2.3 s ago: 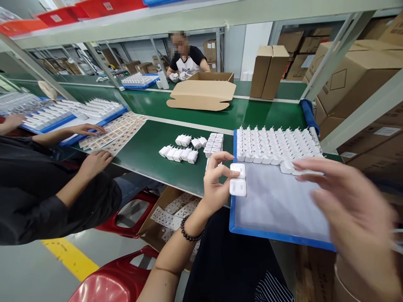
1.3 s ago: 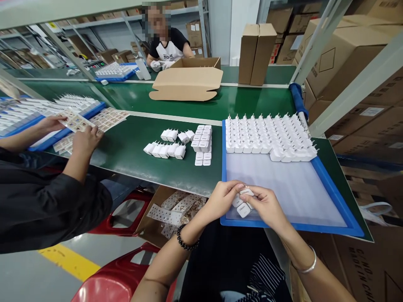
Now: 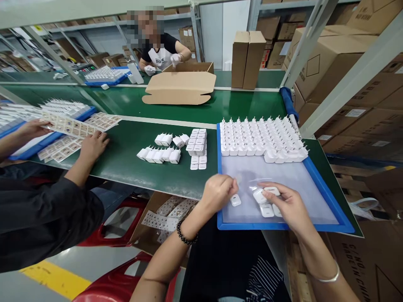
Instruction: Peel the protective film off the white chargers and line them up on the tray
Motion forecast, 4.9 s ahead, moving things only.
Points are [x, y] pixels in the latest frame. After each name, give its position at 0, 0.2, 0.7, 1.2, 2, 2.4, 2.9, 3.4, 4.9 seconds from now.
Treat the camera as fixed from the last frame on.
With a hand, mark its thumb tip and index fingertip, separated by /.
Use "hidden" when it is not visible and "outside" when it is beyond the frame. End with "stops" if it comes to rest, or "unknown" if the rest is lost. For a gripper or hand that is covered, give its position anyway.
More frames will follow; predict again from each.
clear film sheet with white faceplates: [267, 201] [286, 198] [260, 205] [256, 208] [260, 208] [258, 194] [273, 203] [264, 197] [259, 193]
left hand: [232, 180]/[230, 188] [229, 179]/[226, 186] [255, 200]/[257, 186] [247, 182]/[247, 194] [260, 197]/[267, 189] [261, 197]/[260, 186] [226, 169]/[228, 174] [263, 197]/[259, 196] [261, 204]/[253, 209]
right hand: [264, 190]/[261, 185] [280, 185]/[279, 180] [255, 186]/[257, 189] [260, 188]/[260, 190] [251, 190]/[256, 193] [252, 198]/[255, 200] [272, 194]/[275, 194] [263, 190]/[264, 189] [259, 196]/[261, 200]

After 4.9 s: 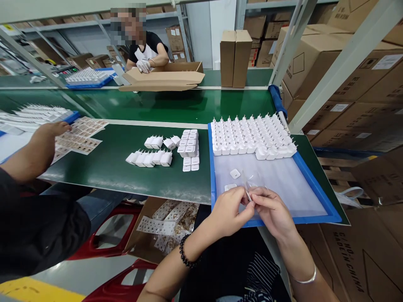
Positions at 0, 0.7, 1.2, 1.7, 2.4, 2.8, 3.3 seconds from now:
clear film sheet with white faceplates: [251, 191] [271, 183] [263, 188] [261, 188] [268, 185] [272, 185] [264, 184]
left hand: [253, 202]/[245, 207] [249, 199]/[239, 209] [258, 203]/[251, 209] [251, 204]/[243, 217] [255, 194]/[254, 186] [238, 181]/[245, 202] [248, 190]/[248, 186]
right hand: [250, 195]/[253, 198] [281, 181]/[276, 181] [263, 189]/[259, 195] [266, 183]/[265, 186] [267, 184]/[263, 188] [278, 185]/[276, 188] [264, 187]/[264, 187]

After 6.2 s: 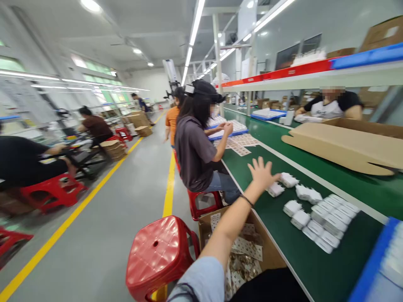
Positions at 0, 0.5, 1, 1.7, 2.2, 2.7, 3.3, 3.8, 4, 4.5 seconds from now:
row of white chargers: [288, 206] [288, 206] [285, 190] [283, 193] [287, 195] [288, 195] [327, 220] outside hidden hidden
left hand: [282, 176]/[270, 165] [278, 179]/[275, 178] [259, 195]/[277, 182] [264, 200]/[281, 189] [274, 188]/[282, 186] [281, 188]/[285, 188] [303, 210]/[308, 207] outside outside unknown

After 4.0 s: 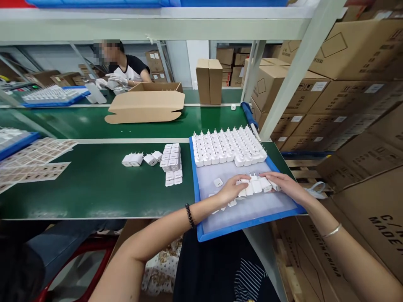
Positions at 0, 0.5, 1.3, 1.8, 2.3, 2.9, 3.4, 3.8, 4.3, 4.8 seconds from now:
row of white chargers: [258, 185] [258, 183] [247, 188] stops
white charger: hidden [237, 191] [206, 212] [209, 214] [200, 217] [201, 216] [195, 220] stops
white square faceplate: hidden hidden hidden [232, 206] [221, 199] [214, 202] [207, 216] [201, 219] stops
left hand: [250, 184]/[252, 180] [247, 192]/[249, 171] [213, 226]/[206, 200] [218, 227]/[210, 208] [214, 224]/[203, 204] [214, 222]/[203, 204] [196, 233]/[196, 207] [201, 236]/[200, 207] [202, 238]/[202, 207] [204, 240]/[199, 205]
right hand: [262, 175]/[260, 177] [267, 170]/[256, 171] [234, 203]/[230, 200] [232, 206]/[228, 208] [213, 207]/[221, 199] [213, 199]/[214, 205] [206, 219]/[210, 214] [203, 219]/[207, 219] [201, 220]/[204, 214] [201, 219]/[218, 210]

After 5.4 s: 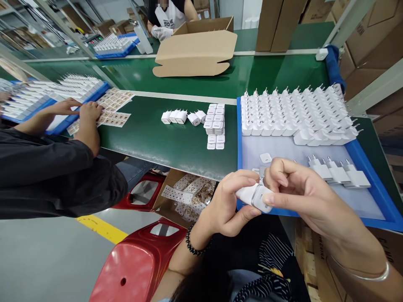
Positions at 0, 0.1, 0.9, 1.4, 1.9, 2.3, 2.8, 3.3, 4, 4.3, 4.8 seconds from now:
white charger: [251, 195] [251, 194] [251, 185] [251, 188] [256, 199] [262, 212] [257, 205] [255, 200] [267, 197] [272, 164] [293, 130]
white square faceplate: [263, 198] [263, 198] [256, 182] [256, 186] [261, 201] [261, 219] [257, 209] [256, 206] [262, 202] hidden hidden
left hand: [260, 220]/[254, 185] [260, 218]/[254, 183] [254, 195]/[250, 170] [260, 209]/[255, 173] [273, 227]/[261, 189] [271, 225]/[267, 210] [252, 182]/[258, 200] [248, 179]/[254, 193] [250, 180]/[257, 186] [275, 174]/[269, 161] [291, 136]/[288, 129]
right hand: [259, 192]/[284, 188] [259, 193]/[285, 189] [255, 185]/[283, 181] [253, 184]/[276, 189] [267, 207]/[251, 188] [264, 212]/[256, 213] [249, 216]/[260, 210] [257, 198]/[259, 203] [261, 182]/[262, 197] [307, 173]/[301, 175] [338, 182]/[328, 185]

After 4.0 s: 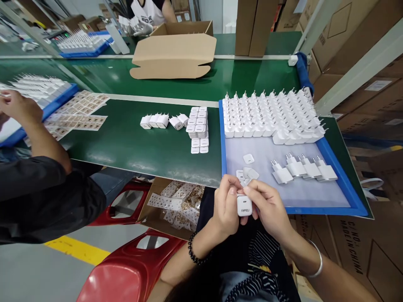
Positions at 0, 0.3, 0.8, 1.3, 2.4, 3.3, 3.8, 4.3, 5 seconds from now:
white charger: [244, 204] [251, 168] [272, 132] [274, 132] [266, 140] stops
white charger: [282, 174] [282, 174] [282, 174] [282, 174] [227, 187] [243, 198] [241, 196] [240, 197] [244, 198]
white square faceplate: hidden hidden hidden hidden [250, 183] [265, 198] [246, 199] [246, 200] [251, 201]
left hand: [232, 185]/[240, 189] [256, 176]/[250, 164] [270, 138]/[267, 132] [268, 140]/[269, 130] [245, 196]/[233, 187] [252, 221]/[250, 191] [249, 221]/[250, 191] [250, 221]/[249, 192] [256, 224]/[255, 192]
right hand: [242, 186]/[245, 201] [284, 173]/[279, 175] [310, 179]/[303, 182] [306, 182]/[298, 183] [249, 181]/[247, 170] [261, 196]/[256, 190] [252, 196]/[251, 204] [248, 193]/[249, 200] [253, 193]/[263, 200]

